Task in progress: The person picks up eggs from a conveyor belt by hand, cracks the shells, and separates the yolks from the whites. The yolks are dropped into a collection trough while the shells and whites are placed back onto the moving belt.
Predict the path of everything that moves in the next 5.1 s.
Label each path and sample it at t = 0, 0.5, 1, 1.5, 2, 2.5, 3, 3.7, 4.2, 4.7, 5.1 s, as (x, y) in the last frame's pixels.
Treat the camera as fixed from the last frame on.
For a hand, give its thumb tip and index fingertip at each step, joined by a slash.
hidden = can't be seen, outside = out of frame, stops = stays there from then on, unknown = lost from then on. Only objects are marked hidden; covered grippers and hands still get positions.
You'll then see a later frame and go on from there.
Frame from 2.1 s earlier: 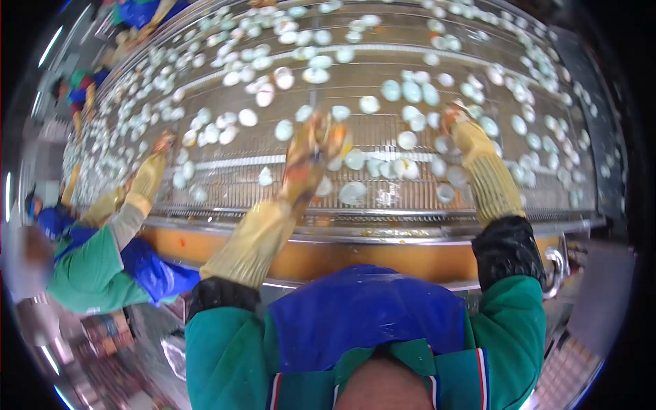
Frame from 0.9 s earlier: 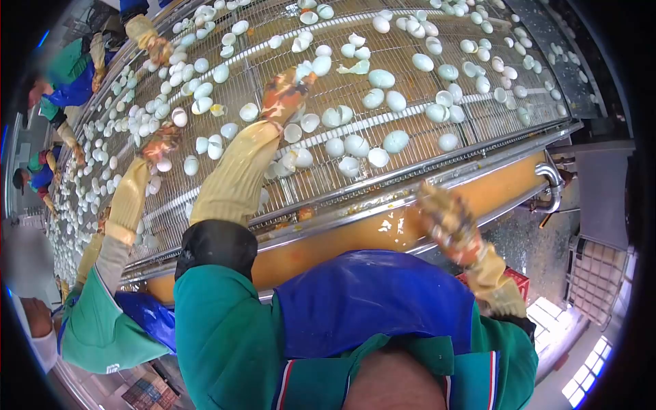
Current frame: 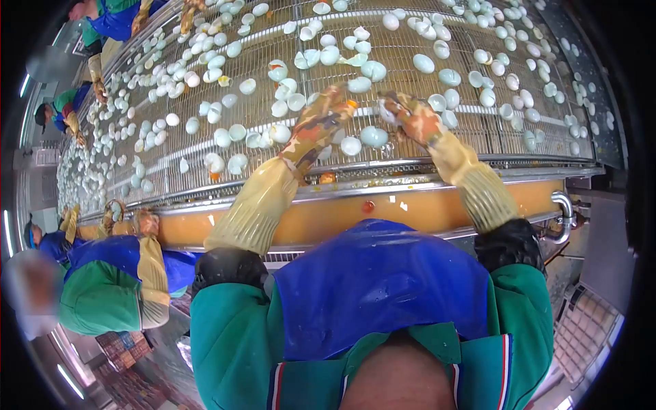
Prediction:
cracked white egg: (388, 111) (421, 207) (485, 100) hidden hidden hidden hidden hidden hidden hidden hidden
cracked pale egg: hidden hidden hidden (488, 89) (509, 157) (516, 155) hidden hidden hidden hidden hidden
cracked blue-green egg: hidden hidden (526, 141) (526, 141) (526, 141) (526, 141) (522, 146) (528, 113) hidden hidden hidden
cracked white egg with yolk showing: (497, 68) (497, 68) (497, 68) (497, 68) (497, 68) (497, 68) (497, 68) (497, 68) (498, 79) (560, 154) (583, 131)
left hand: (340, 99)/(345, 92) (402, 193)/(407, 178) (436, 135)/(424, 121) (462, 114)/(455, 104) (502, 164)/(502, 144) (518, 147)/(508, 135) (545, 152)/(531, 138) (545, 126)/(533, 112) (528, 102)/(513, 93) (548, 154)/(543, 148) (577, 131)/(569, 120)
right hand: (394, 116)/(386, 105) (428, 210)/(419, 196) (488, 113)/(489, 102) (484, 102)/(481, 91) (513, 168)/(508, 153) (546, 147)/(541, 132) (543, 158)/(540, 143) (564, 127)/(561, 117) (507, 87)/(502, 79) (565, 158)/(561, 148) (584, 152)/(581, 138)

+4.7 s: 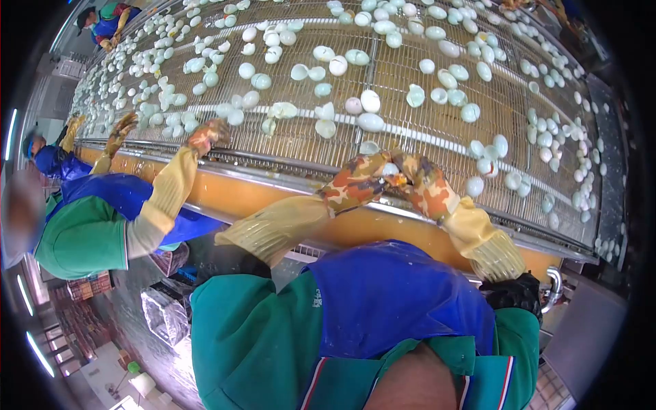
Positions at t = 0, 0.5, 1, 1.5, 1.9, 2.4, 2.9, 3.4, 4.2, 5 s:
cracked white egg with yolk showing: (392, 174) (481, 153) hidden hidden hidden hidden hidden hidden hidden hidden
cracked pale blue egg: (323, 90) (323, 90) (337, 57) (448, 113) (502, 241) (548, 217) (551, 215) (571, 219) (580, 254) (577, 271)
cracked blue egg with yolk showing: hidden hidden (483, 164) (483, 164) (483, 164) (483, 164) (483, 164) (498, 156) (558, 223) hidden
left hand: (362, 168)/(373, 163) (372, 122)/(384, 110) (350, 71)/(339, 64) (457, 131)/(451, 110) (493, 252)/(499, 235) (496, 168)/(486, 155) (512, 172)/(509, 153) (519, 165)/(517, 148) (570, 253)/(571, 243) (528, 212)/(533, 200)
right hand: (404, 183)/(396, 164) (475, 189)/(478, 165) (462, 206)/(469, 179) (518, 186)/(508, 163) (517, 253)/(512, 239) (551, 217)/(563, 201) (552, 225)/(561, 201) (573, 231)/(582, 215) (584, 261)/(584, 252) (584, 270)/(583, 261)

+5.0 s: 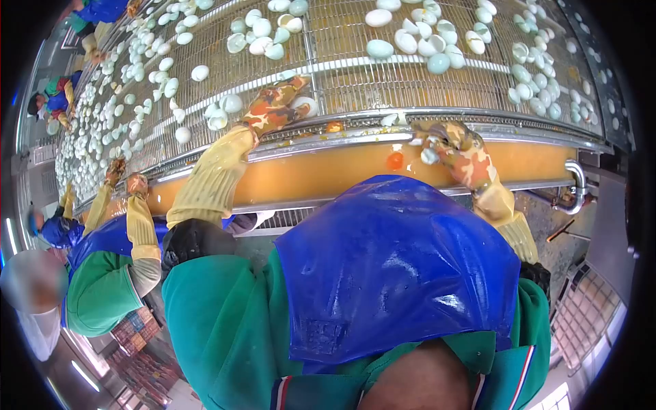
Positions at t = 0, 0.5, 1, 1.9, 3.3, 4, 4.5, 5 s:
cracked pinkish-white egg: (304, 107) (334, 80) (499, 121) hidden hidden hidden hidden hidden
cracked greyish-white egg: hidden hidden hidden (531, 100) (531, 100) (540, 91) (565, 149) (576, 143)
left hand: (287, 114)/(292, 96) (326, 93)/(321, 76) (466, 123)/(474, 114) (406, 47)/(393, 34) (540, 65)/(524, 47) (566, 97)/(551, 80) (588, 153)/(591, 144) (605, 157)/(602, 146)
right hand: (436, 147)/(426, 130) (491, 75)/(500, 49) (494, 134)/(476, 108) (524, 91)/(525, 69) (570, 101)/(567, 92) (574, 98)/(568, 90) (601, 163)/(602, 154) (611, 167)/(611, 161)

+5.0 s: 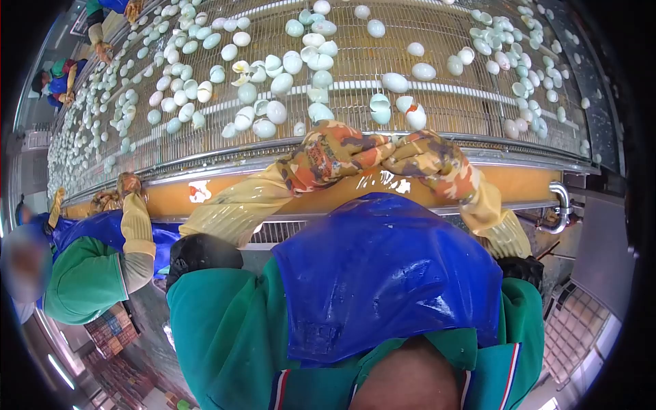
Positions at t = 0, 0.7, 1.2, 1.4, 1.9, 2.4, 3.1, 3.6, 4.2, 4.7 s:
cracked white egg with yolk showing: (415, 116) (415, 107) (490, 129) (504, 168) hidden hidden hidden hidden hidden hidden
cracked pink egg: (510, 129) (510, 129) (510, 129) (510, 129) (510, 129) (487, 114) (554, 134) (537, 116) (592, 154) (614, 179)
left hand: (374, 164)/(381, 144) (400, 89)/(388, 82) (443, 92)/(435, 87) (443, 94)/(434, 89) (485, 112)/(471, 105) (507, 112)/(498, 105) (551, 146)/(544, 135) (506, 129)/(505, 120) (555, 154)/(557, 145) (574, 155)/(570, 150)
right hand: (413, 180)/(401, 167) (410, 121)/(417, 106) (493, 143)/(484, 124) (506, 177)/(499, 160) (527, 126)/(525, 120) (480, 124)/(480, 121) (559, 126)/(560, 117) (519, 119)/(515, 112) (570, 140)/(566, 138) (597, 169)/(594, 163)

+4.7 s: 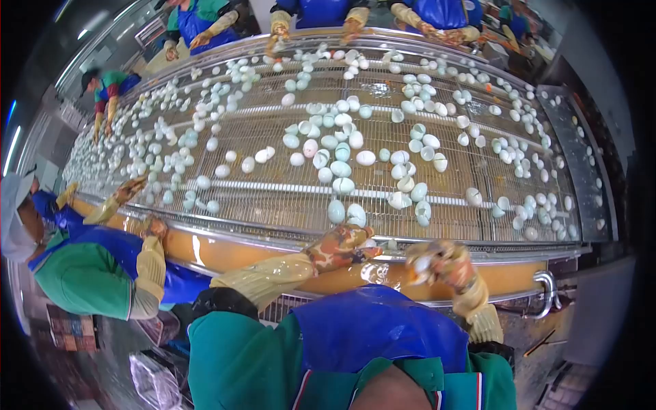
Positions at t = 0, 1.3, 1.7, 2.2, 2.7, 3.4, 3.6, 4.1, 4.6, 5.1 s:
cracked pink egg: (421, 266) (399, 178) (481, 272) hidden hidden hidden hidden hidden hidden hidden
cracked pale egg: hidden hidden hidden hidden hidden (515, 261) (525, 256) (499, 197) hidden hidden
cracked white egg: hidden hidden hidden hidden hidden (511, 211) (511, 211) (511, 211) (502, 201) (562, 251)
cracked pale grey egg: hidden hidden hidden hidden (524, 228) (524, 228) (524, 228) (524, 228) (511, 220) (569, 248)
left hand: (359, 239)/(369, 234) (350, 197)/(351, 194) (424, 264)/(425, 255) (413, 149)/(401, 141) (366, 143)/(360, 135) (517, 261)/(518, 255) (520, 257)/(520, 250) (518, 220)/(515, 202) (506, 205)/(503, 195) (563, 245)/(561, 243)
right hand: (434, 255)/(427, 247) (399, 184)/(393, 180) (474, 278)/(464, 263) (527, 234)/(525, 223) (461, 189)/(459, 182) (526, 267)/(520, 256) (542, 277)/(539, 268) (557, 224)/(556, 216) (514, 228)/(511, 221) (565, 251)/(563, 244)

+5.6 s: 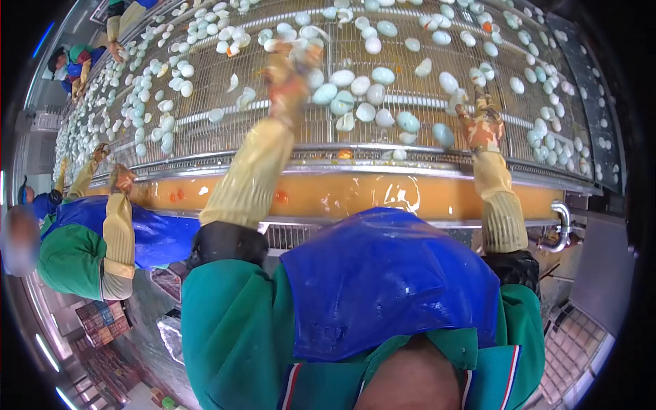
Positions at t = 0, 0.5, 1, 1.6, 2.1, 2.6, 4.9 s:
cracked white egg: (342, 78) (358, 84) (367, 82) (472, 181) (497, 188) hidden hidden
cracked blue-green egg: (342, 102) (366, 102) (398, 86) (516, 198) hidden hidden hidden
left hand: (317, 85)/(321, 82) (355, 80)/(345, 72) (363, 69)/(358, 67) (472, 172)/(470, 162) (494, 163)/(497, 157) (488, 133)/(479, 122) (544, 107)/(540, 95)
right hand: (461, 112)/(470, 97) (366, 99)/(369, 90) (396, 89)/(392, 84) (518, 191)/(509, 181) (501, 142)/(499, 127) (511, 143)/(504, 128) (570, 167)/(568, 157)

